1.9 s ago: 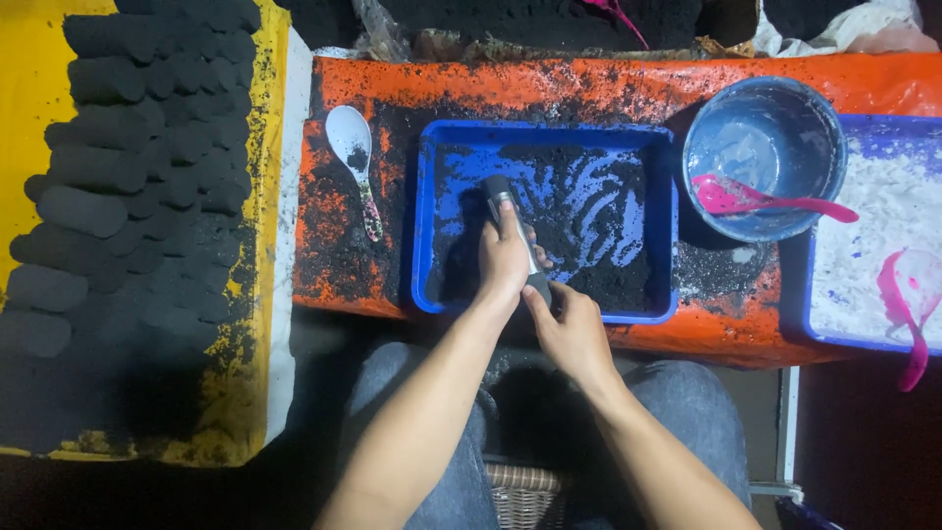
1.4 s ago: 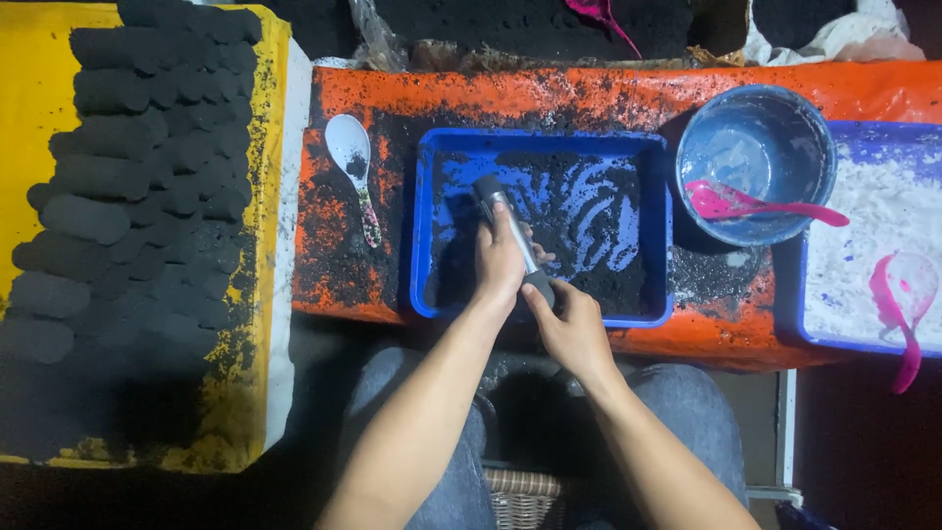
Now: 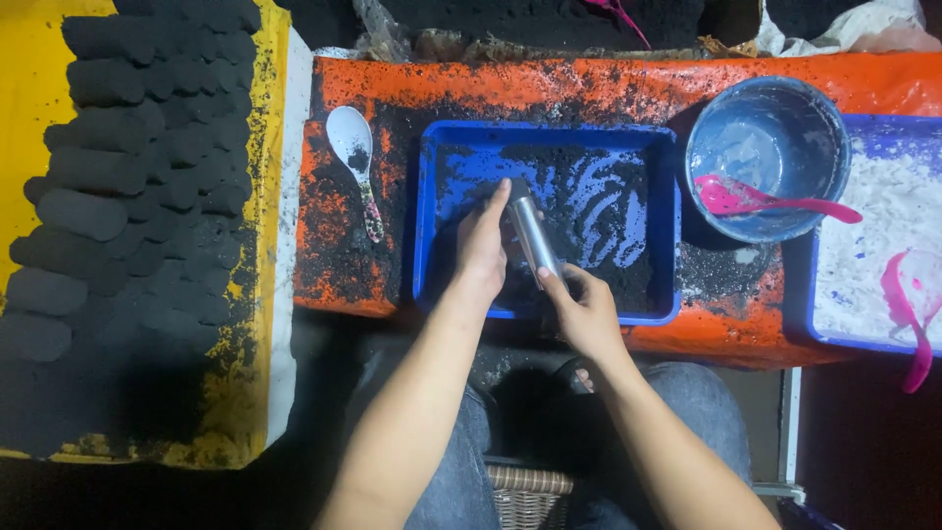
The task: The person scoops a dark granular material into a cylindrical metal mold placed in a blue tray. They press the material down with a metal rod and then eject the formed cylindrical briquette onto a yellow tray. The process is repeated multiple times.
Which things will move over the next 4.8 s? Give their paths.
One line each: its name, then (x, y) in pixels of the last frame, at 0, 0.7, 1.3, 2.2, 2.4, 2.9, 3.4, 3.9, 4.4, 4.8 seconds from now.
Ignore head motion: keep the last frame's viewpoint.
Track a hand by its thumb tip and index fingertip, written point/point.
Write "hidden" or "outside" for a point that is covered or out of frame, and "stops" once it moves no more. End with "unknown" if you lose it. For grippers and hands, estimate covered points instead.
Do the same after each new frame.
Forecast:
cylindrical metal mold tube: (533, 238) (531, 237) (527, 252) (591, 220) (605, 212) (642, 203) (619, 217) (514, 171) (469, 166) (469, 166)
dark pressing rod with handle: (564, 289) (563, 289) (564, 304) (621, 263) (641, 257) (693, 240) (684, 206) (516, 105) (435, 115) (435, 115)
dark cylindrical briquette: (515, 190) (512, 192) (503, 196) (517, 195) (513, 201) (514, 203) (486, 191) (464, 198) (478, 202) (549, 225)
left hand: (513, 177)/(514, 192) (524, 178)/(520, 192) (501, 176)/(501, 186) (510, 179)/(522, 192) (511, 182)/(519, 194) (514, 184)/(515, 195) (480, 172)/(487, 185) (461, 182)/(459, 193) (477, 181)/(481, 194) (552, 208)/(547, 213)
right hand: (535, 267)/(542, 277) (533, 267)/(541, 279) (531, 290)/(535, 301) (589, 256)/(609, 248) (612, 251)/(635, 237) (660, 232)/(701, 218) (645, 205)/(674, 197) (494, 123)/(512, 125) (522, 123)/(535, 111) (561, 248)/(580, 228)

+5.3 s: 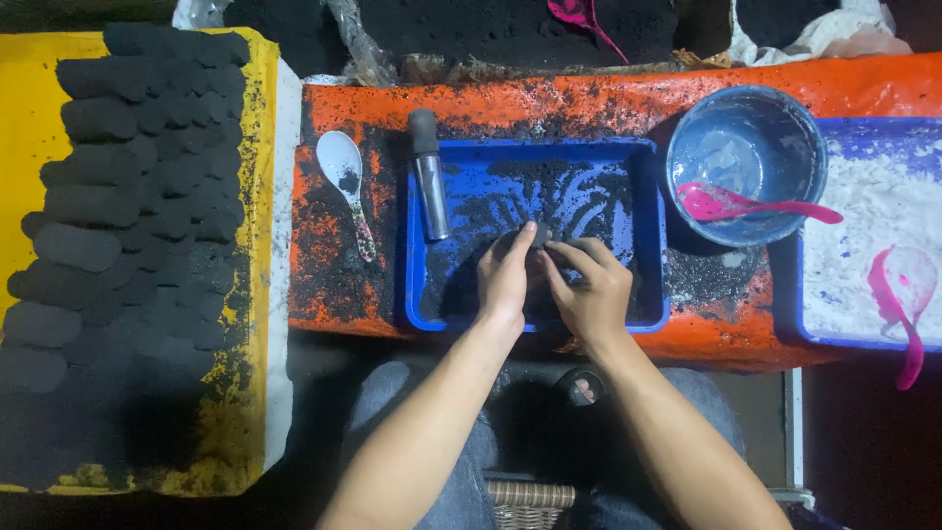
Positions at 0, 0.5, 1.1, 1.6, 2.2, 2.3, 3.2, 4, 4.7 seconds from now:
dark cylindrical briquette: (536, 241) (535, 236) (551, 245) (551, 242) (547, 249) (551, 251) (555, 256) (505, 261) (531, 331)
left hand: (540, 222)/(537, 233) (531, 217)/(527, 228) (548, 224)/(554, 242) (575, 252)/(541, 233) (565, 258)/(543, 231) (566, 261)/(549, 235) (579, 257)/(561, 271) (523, 240)/(521, 275) (544, 375)/(509, 323)
right hand: (542, 251)/(548, 245) (560, 245)/(571, 224) (538, 260)/(555, 225) (543, 251)/(563, 228) (593, 246)/(599, 215) (593, 249)/(597, 213) (566, 277)/(570, 236) (595, 234)/(611, 224) (544, 322)/(555, 298)

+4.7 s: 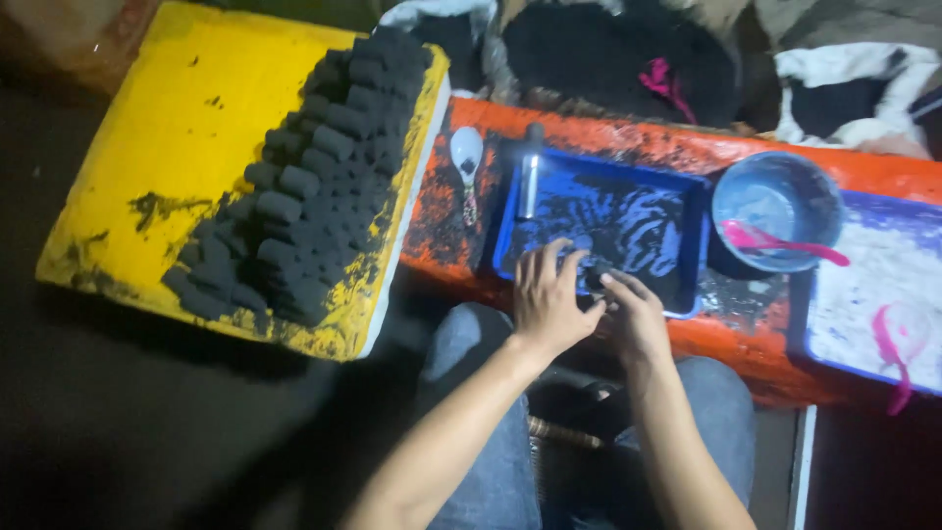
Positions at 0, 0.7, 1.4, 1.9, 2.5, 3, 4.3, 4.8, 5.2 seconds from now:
dark cylindrical briquette: (592, 278) (588, 287) (353, 207) (203, 235) (235, 247) (233, 246) (228, 182) (269, 205) (275, 209)
left hand: (598, 302)/(585, 255) (589, 303)/(588, 274) (378, 205)/(352, 192) (223, 242)/(183, 238) (251, 256)/(225, 252) (250, 258)/(221, 248) (248, 196)/(208, 184) (288, 215)/(253, 205) (295, 215)/(261, 205)
right hand: (601, 276)/(608, 272) (594, 283)/(606, 273) (642, 304)/(632, 305) (628, 301)/(621, 311) (636, 309)/(636, 318) (635, 313)/(629, 317) (628, 315)/(621, 320) (626, 319)/(620, 325) (626, 322)/(624, 329)

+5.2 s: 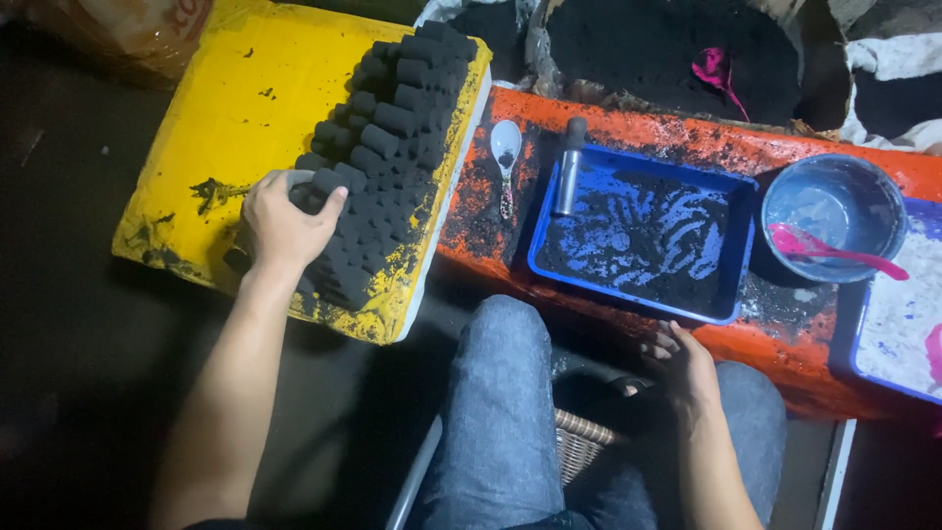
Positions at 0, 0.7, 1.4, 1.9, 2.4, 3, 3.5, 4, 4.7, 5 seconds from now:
cylindrical metal mold tube: (568, 181) (568, 181) (568, 185) (571, 180) (642, 240) (659, 237) (629, 219) (630, 212) stops
dark pressing rod with handle: (575, 134) (575, 134) (577, 136) (585, 142) (676, 217) (700, 221) (714, 176) (702, 148) (709, 144) (819, 121)
dark cylindrical briquette: (322, 184) (347, 176) (375, 166) stops
left hand: (343, 195)/(310, 183) (396, 197)/(388, 217) (586, 157)/(558, 152) (594, 164)/(572, 158) (640, 231)/(642, 227) (670, 247)/(668, 216) (647, 220)/(636, 195) (653, 210)/(639, 195) (650, 211)/(642, 197) (644, 205)/(636, 192)
right hand: (672, 323)/(668, 329) (667, 316)/(667, 317) (669, 312)/(660, 305) (678, 297)/(669, 291) (652, 213)/(671, 194) (687, 216)/(698, 207) (739, 151)/(734, 152) (724, 106)/(716, 117) (732, 103)/(722, 115) (895, 71)/(891, 64)

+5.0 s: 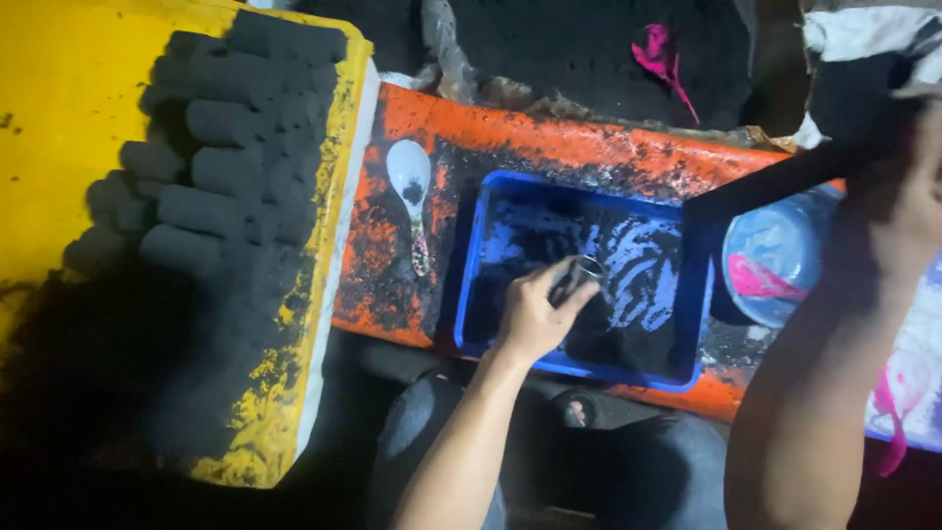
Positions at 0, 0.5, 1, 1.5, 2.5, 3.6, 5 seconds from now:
cylindrical metal mold tube: (577, 278) (491, 257) (532, 255) (527, 255) (548, 264) (564, 271) (570, 272)
dark pressing rod with handle: (802, 171) (516, 163) (503, 181) stops
left hand: (593, 287)/(581, 260) (492, 250)/(508, 259) (548, 254)/(532, 228) (556, 250)/(528, 229) (576, 264)/(550, 237) (591, 275)/(570, 244) (595, 281)/(574, 248)
right hand: (909, 120)/(899, 106) (495, 147)/(519, 158) (538, 147)/(550, 138) (631, 332)/(641, 308) (639, 324)/(634, 318) (646, 289)/(647, 264) (629, 335)/(648, 326)

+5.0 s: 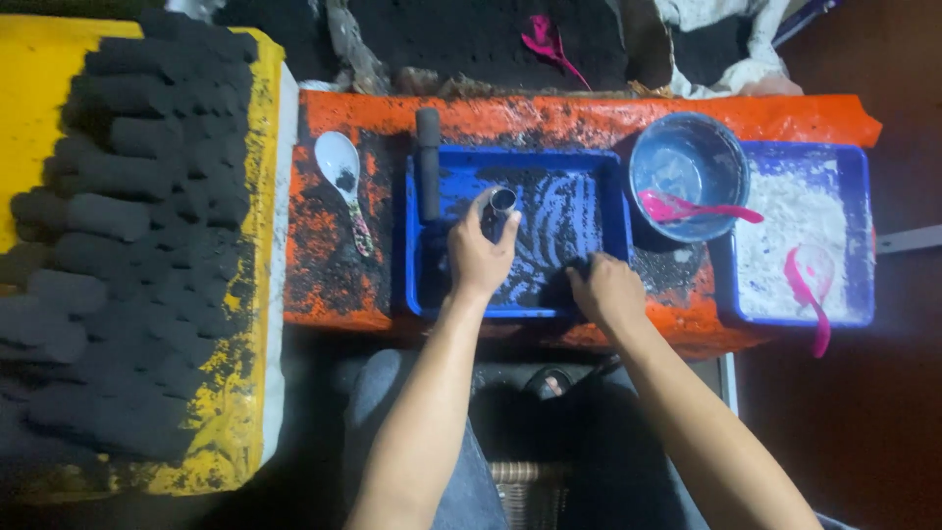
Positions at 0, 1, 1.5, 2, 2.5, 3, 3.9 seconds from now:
cylindrical metal mold tube: (497, 212) (499, 214) (500, 214) (503, 214) (503, 217) (503, 221) (522, 228)
left hand: (520, 214)/(496, 191) (520, 216)/(498, 191) (522, 215)/(501, 192) (522, 216)/(501, 192) (522, 219)/(504, 193) (521, 223)/(503, 198) (533, 238)/(521, 208)
right hand: (571, 278)/(587, 268) (567, 293)/(578, 290) (572, 290)/(577, 287) (577, 290)/(572, 291) (581, 289)/(578, 291) (594, 225)/(600, 223) (535, 209)/(554, 190)

